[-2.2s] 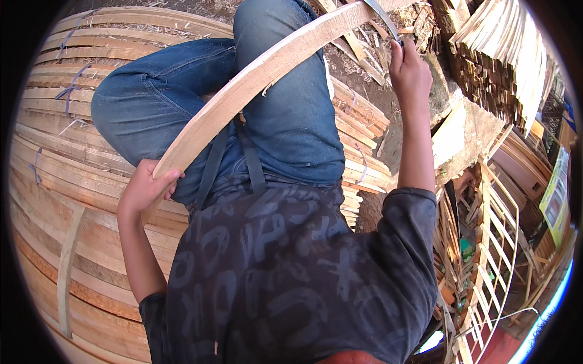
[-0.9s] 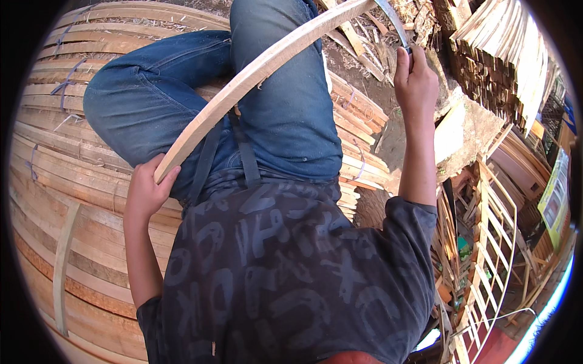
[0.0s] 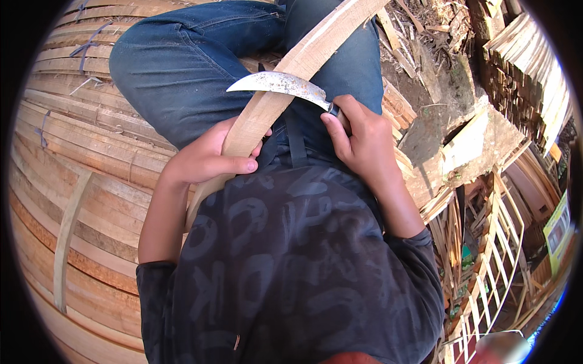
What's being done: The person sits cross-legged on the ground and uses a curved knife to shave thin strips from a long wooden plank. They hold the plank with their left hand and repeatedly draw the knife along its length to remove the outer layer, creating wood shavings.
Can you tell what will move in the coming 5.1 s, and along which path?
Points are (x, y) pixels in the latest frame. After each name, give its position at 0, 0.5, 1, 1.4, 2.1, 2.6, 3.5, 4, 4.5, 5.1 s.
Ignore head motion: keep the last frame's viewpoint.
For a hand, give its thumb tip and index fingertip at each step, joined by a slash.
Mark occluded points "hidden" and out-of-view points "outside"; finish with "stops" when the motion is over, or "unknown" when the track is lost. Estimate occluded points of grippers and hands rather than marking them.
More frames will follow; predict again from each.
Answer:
long wooden plank: (290, 73) (276, 76) (271, 109) (273, 105) (284, 88) (274, 106) (264, 129) (266, 119) (276, 108) (277, 115)
curved knife: (296, 86) (282, 91) (298, 93) (427, 45) (283, 102) (385, 40) (282, 111) (320, 69) (269, 122) (310, 90)
left hand: (257, 164)/(267, 137) (246, 148)/(255, 139) (259, 151)/(262, 143) (248, 167)/(252, 158) (243, 171)/(244, 163) (243, 175)/(248, 162) (252, 178)/(258, 163) (253, 176)/(254, 167) (258, 173)/(260, 165) (252, 177)/(252, 155)
right hand: (322, 116)/(338, 111) (311, 122)/(325, 115) (324, 120)/(343, 116) (428, 82)/(434, 88) (311, 128)/(331, 125) (407, 79)/(413, 86) (311, 135)/(331, 133) (344, 97)/(364, 96) (314, 126)/(336, 120) (337, 128)/(352, 124)

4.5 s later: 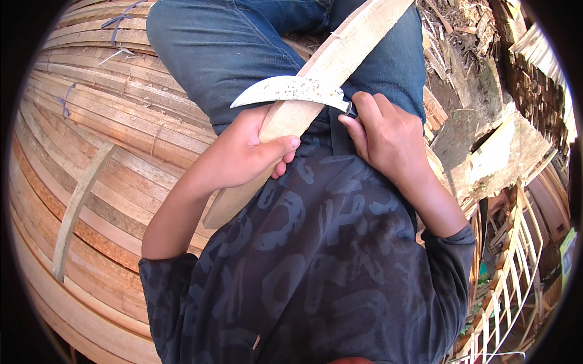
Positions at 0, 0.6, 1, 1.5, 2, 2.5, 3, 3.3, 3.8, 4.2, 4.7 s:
long wooden plank: (319, 73) (319, 81) (324, 86) (329, 75) (326, 86) (314, 96) (313, 94) (317, 90) (300, 96) (304, 93) (310, 87)
curved knife: (310, 90) (353, 58) (460, 25) (331, 90) (504, 60) (337, 82) (355, 69) (524, 100) (325, 73) (483, 47) (354, 60)
left hand: (296, 139)/(299, 134) (289, 144)/(290, 123) (288, 155)/(287, 133) (285, 151)/(284, 134) (275, 167)/(275, 146) (285, 154)/(285, 132) (288, 152)/(287, 127) (275, 170)/(279, 150) (278, 155)/(281, 137) (270, 167)/(274, 145) (273, 160)/(269, 137)
right hand: (358, 96)/(379, 91) (382, 98)/(396, 96) (465, 62)/(471, 74) (366, 119)/(384, 117) (499, 77)/(500, 88) (363, 116)/(381, 115) (393, 79)/(412, 79) (516, 108)/(514, 113) (350, 101)/(372, 99) (479, 61)/(483, 66) (383, 94)/(401, 96)

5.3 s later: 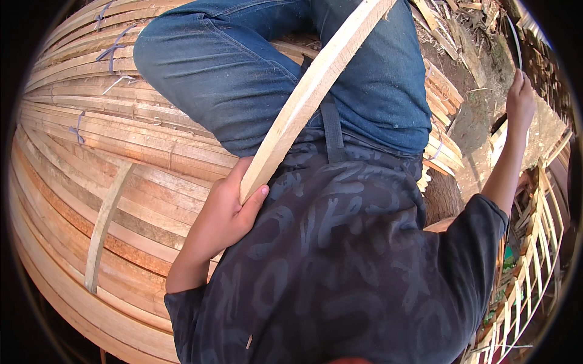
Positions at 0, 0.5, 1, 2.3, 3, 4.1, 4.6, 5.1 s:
long wooden plank: (305, 96) (296, 94) (305, 89) (316, 66) (322, 70) (323, 67) (323, 65) (315, 54)
curved knife: (517, 47) (343, 51) (510, 45) (365, 25) (408, 9) (402, 5) (369, 20) (458, 14)
left hand: (269, 183)/(268, 161) (271, 173)/(274, 149) (269, 179)/(271, 169) (266, 148)/(264, 135) (283, 131)/(277, 117) (289, 133)/(280, 121) (289, 132)/(283, 115) (286, 131)/(281, 125)
right hand: (514, 67)/(514, 71) (373, 76)/(394, 73) (505, 71)/(502, 77) (404, 50)/(421, 55) (428, 37)/(446, 46) (420, 34)/(442, 38) (396, 47)/(420, 46) (454, 35)/(459, 51)

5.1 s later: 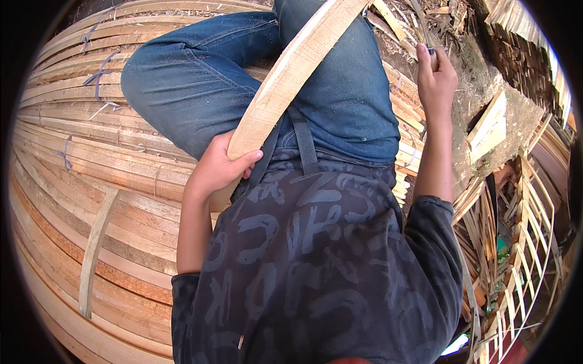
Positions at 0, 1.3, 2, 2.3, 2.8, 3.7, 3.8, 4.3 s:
long wooden plank: (287, 77) (305, 32) (302, 24) (307, 23) (321, 1) outside outside outside
curved knife: (423, 25) outside outside outside outside outside outside outside
left hand: (262, 152)/(257, 147) (263, 144)/(259, 124) (268, 139)/(263, 116) (268, 139)/(261, 116) (266, 141)/(258, 113) (261, 143)/(248, 115) (262, 139)/(250, 112) (263, 138)/(249, 112)
right hand: (418, 46)/(425, 61) (387, 9)/(390, 12) (390, 1)/(397, 3) outside outside outside outside outside

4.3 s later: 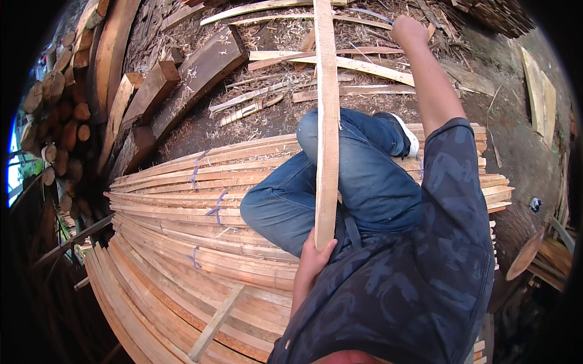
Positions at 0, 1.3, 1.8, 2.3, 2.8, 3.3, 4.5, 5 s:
long wooden plank: (328, 118) (335, 113) (333, 106) (335, 102) (337, 97) (352, 111) (346, 147) (344, 160)
curved knife: (375, 15) (343, 24) (335, 20) (341, 15) (327, 39) (384, 26) (406, 65) (387, 75)
left hand: (337, 240)/(326, 226) (335, 238)/(323, 229) (336, 238)/(326, 227) (336, 240)/(326, 228) (333, 243)/(324, 233) (314, 258)/(306, 251) outside outside
right hand: (394, 32)/(397, 32) (373, 28)/(374, 27) (365, 22)/(367, 24) (371, 15)/(373, 16) (364, 29)/(367, 30) (376, 41)/(371, 56) (371, 74)/(367, 87) (372, 81)/(364, 96)

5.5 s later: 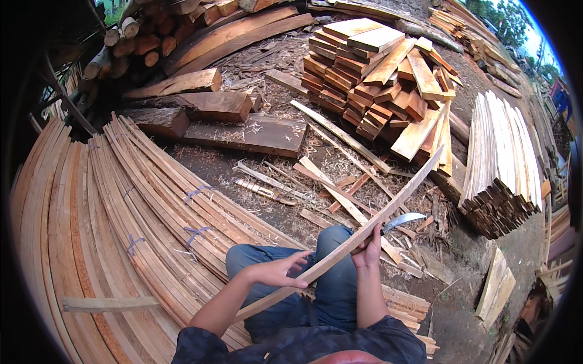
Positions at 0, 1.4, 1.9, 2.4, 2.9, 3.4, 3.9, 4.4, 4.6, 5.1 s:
long wooden plank: (351, 243) (335, 251) (329, 260) (330, 261) (339, 262) (339, 260) (328, 278) (332, 277) (333, 277) (330, 282)
curved knife: (399, 220) (371, 225) (340, 251) (366, 226) (369, 245) (348, 269) (353, 271) (334, 287) (338, 288) (355, 275)
left hand: (307, 285)/(309, 250) (331, 268)/(325, 273) (328, 276)/(325, 275) (329, 280)/(325, 278) (336, 287)/(324, 280) (329, 296)/(318, 281) (316, 311)/(309, 279) (312, 313)/(301, 300) stops
right hand: (382, 222)/(371, 226) (359, 239)/(348, 245) (347, 265)/(356, 269) (373, 238)/(383, 242) (375, 263)/(380, 258) (360, 285)/(364, 278) (362, 287)/(367, 281) (348, 301)/(353, 295) (352, 299)/(357, 293) (368, 285)/(373, 278)

